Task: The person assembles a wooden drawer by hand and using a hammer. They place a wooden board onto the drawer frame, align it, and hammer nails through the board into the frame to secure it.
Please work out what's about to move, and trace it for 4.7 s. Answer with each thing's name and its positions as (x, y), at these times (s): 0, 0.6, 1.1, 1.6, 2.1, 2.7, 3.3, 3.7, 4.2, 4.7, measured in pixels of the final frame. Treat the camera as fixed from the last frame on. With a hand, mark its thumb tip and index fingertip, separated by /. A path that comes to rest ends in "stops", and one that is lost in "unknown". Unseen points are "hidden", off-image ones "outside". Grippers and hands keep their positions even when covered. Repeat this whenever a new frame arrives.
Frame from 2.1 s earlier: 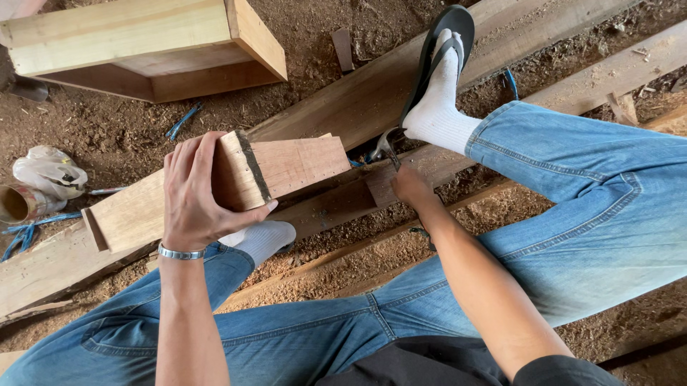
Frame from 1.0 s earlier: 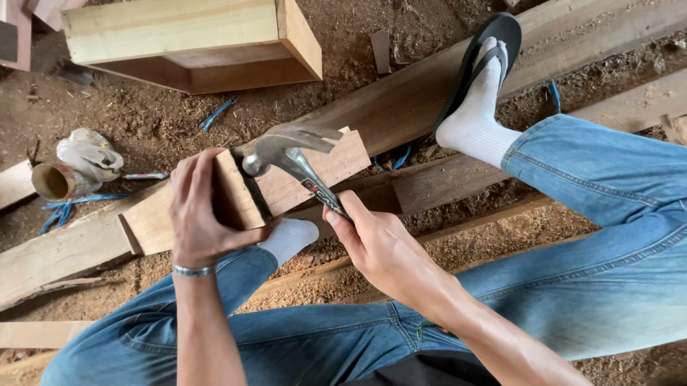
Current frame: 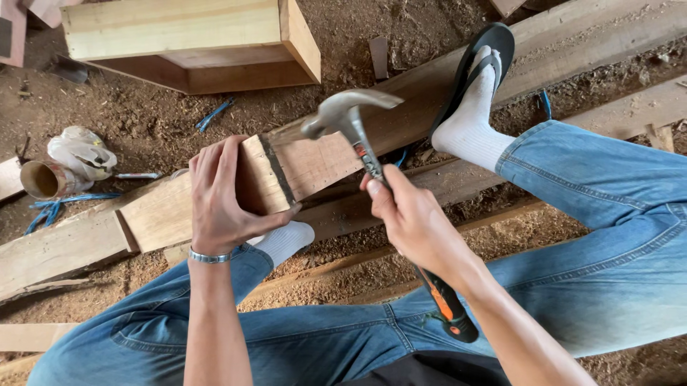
reddish wooden drawer: (252, 184) (265, 169) (261, 159) (250, 163) stops
claw hammer with black and orange handle: (395, 209) (431, 201) (425, 203) (454, 213) (430, 201) (443, 213) (442, 208) (383, 246) stops
left hand: (295, 207)/(239, 138) (375, 142)/(331, 84) (356, 153)/(328, 66) (68, 68)/(70, 81) (212, 168)/(213, 174) (223, 165)/(217, 176) (217, 171)/(215, 170) (145, 164)/(142, 165) (98, 168)/(93, 169) (119, 161)/(116, 157)
right hand: (373, 185)/(366, 191) (426, 162)/(423, 167) (414, 164)/(409, 166) (450, 177)/(456, 186) (417, 181)/(415, 186) (428, 177)/(433, 194) (429, 183)/(441, 199) (413, 67)/(409, 44) (340, 21)/(341, 2) outside

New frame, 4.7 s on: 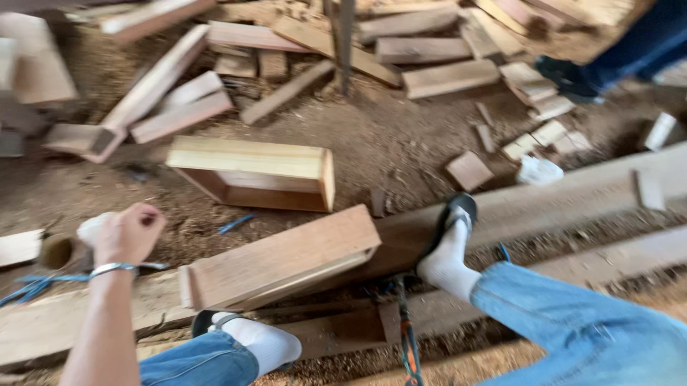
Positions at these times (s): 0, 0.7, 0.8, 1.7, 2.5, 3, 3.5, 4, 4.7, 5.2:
reddish wooden drawer: (282, 261) (282, 261) (282, 261) (282, 261) (266, 246) stops
claw hammer with black and orange handle: (408, 335) (408, 335) (408, 335) (408, 335) (408, 335) (408, 335) (408, 335) (408, 335) (401, 315) (406, 313)
small metal nail: hidden (224, 156) (239, 162) (366, 214) (360, 221) (359, 226) (367, 220) (365, 216) hidden hidden
left hand: (165, 216)/(161, 213) (217, 158)/(214, 155) (234, 166)/(233, 166) (364, 223)/(358, 210) (343, 253)/(336, 202) (354, 234)/(353, 221) (366, 229)/(362, 219) (364, 223)/(363, 216) (362, 229)/(360, 224) (361, 231)/(361, 226)
right hand: (441, 134)/(440, 126) (449, 186)/(452, 178) (477, 184)/(480, 176) (376, 218)/(376, 212) (364, 224)/(365, 220) (364, 230)/(364, 225) (370, 221)/(371, 217) (370, 216)/(370, 220) (392, 285)/(400, 292) (392, 290)/(390, 299)

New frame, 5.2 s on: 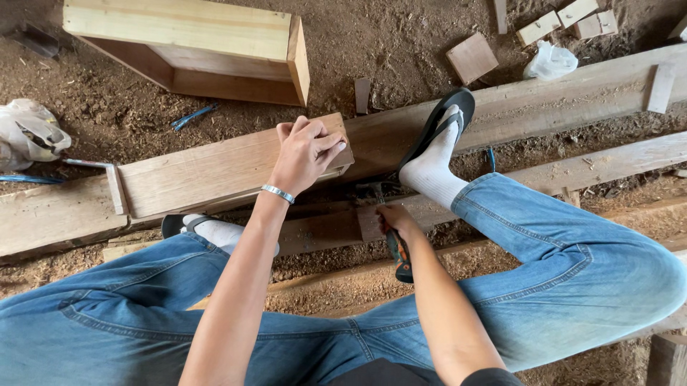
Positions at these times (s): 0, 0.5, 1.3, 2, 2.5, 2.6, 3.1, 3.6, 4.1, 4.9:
claw hammer with black and orange handle: (392, 231) (425, 197) (401, 213) (405, 212) (412, 219) (409, 217) (409, 218) (405, 229) (409, 228) (417, 230)
right hand: (377, 207)/(376, 216) (408, 167)/(402, 171) (383, 192)/(389, 190) (389, 196)/(391, 196) (393, 196)/(395, 195) (391, 196)/(392, 194) (392, 195)/(393, 195) (390, 199)/(384, 202) (390, 199)/(392, 200) (400, 200)/(397, 203)

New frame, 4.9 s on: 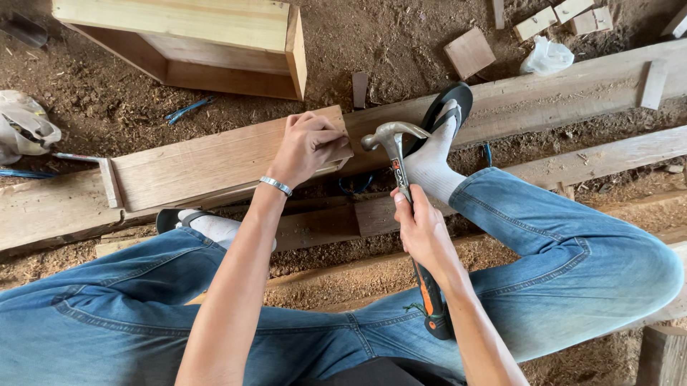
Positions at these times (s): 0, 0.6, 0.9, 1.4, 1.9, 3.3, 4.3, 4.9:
claw hammer with black and orange handle: (413, 225) (408, 212) (406, 212) (402, 212) (403, 210) (402, 210) (401, 207) (394, 210)
small metal nail: hidden (351, 139) (349, 139) (346, 138) (346, 136) hidden (337, 133) (337, 133)
left hand: (343, 145)/(345, 139) (346, 149)/(345, 144) (345, 147)/(345, 140) (344, 146)/(344, 142) (344, 144)/(345, 139) (348, 155)/(348, 122) (345, 168)/(314, 104) (340, 166)/(299, 102)
right hand: (397, 195)/(394, 198) (394, 193)/(393, 192) (391, 190)/(390, 188) (385, 189)/(388, 188) (387, 190)/(388, 187) (385, 190)/(387, 185) (386, 187)/(387, 185) (378, 190)/(384, 186)

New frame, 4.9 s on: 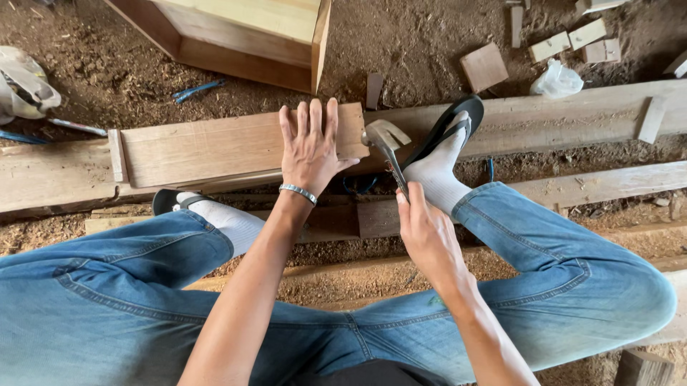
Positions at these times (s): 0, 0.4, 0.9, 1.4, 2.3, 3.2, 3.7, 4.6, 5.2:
claw hammer with black and orange handle: (413, 214) (411, 210) (419, 241) (425, 292) hidden hidden hidden hidden (412, 215)
right hand: (401, 193)/(406, 190) (410, 199)/(412, 203) (398, 199)/(401, 197) (389, 183)/(396, 185) (387, 186)/(393, 184) (384, 180)/(391, 181) (385, 187)/(395, 184) (414, 163)/(415, 172) (382, 178)/(377, 192)

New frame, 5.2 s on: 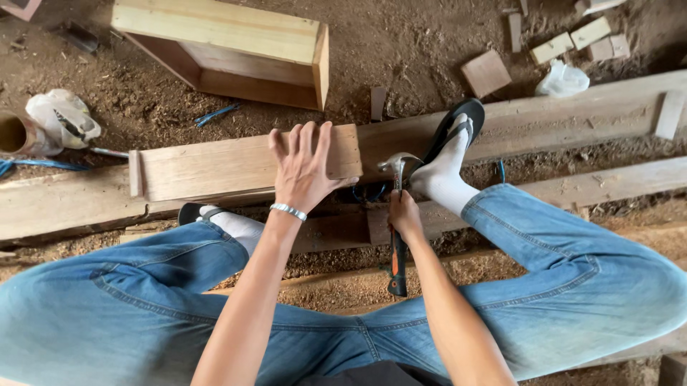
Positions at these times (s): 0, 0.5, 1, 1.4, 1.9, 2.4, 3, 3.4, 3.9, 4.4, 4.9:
reddish wooden drawer: (245, 166) (263, 177) (267, 176) (269, 176) (317, 179) (370, 201) (369, 204) (361, 196) (362, 205) (362, 165) (354, 204)
claw hammer with black and orange handle: (398, 223) (427, 214) (430, 226) (433, 227) (426, 235) (414, 253) (412, 258) (412, 258) (412, 258) (412, 258) hidden
left hand: (355, 184)/(323, 124) (310, 218)/(283, 139) (299, 211)/(263, 133) (297, 209)/(260, 132) (305, 208)/(255, 131) (287, 226)/(251, 137) (282, 238)/(239, 138) (297, 232)/(244, 141) (307, 220)/(266, 149) (319, 248)/(287, 151) (237, 183)/(242, 179)
right hand: (393, 189)/(389, 204) (384, 195)/(378, 205) (388, 208)/(384, 216) (385, 210)/(384, 217) (387, 220)/(390, 222) (397, 213)/(398, 215) (410, 208)/(406, 211) (464, 166)/(454, 167) (304, 263)/(314, 162) (322, 272)/(343, 185) (318, 300)/(314, 259)

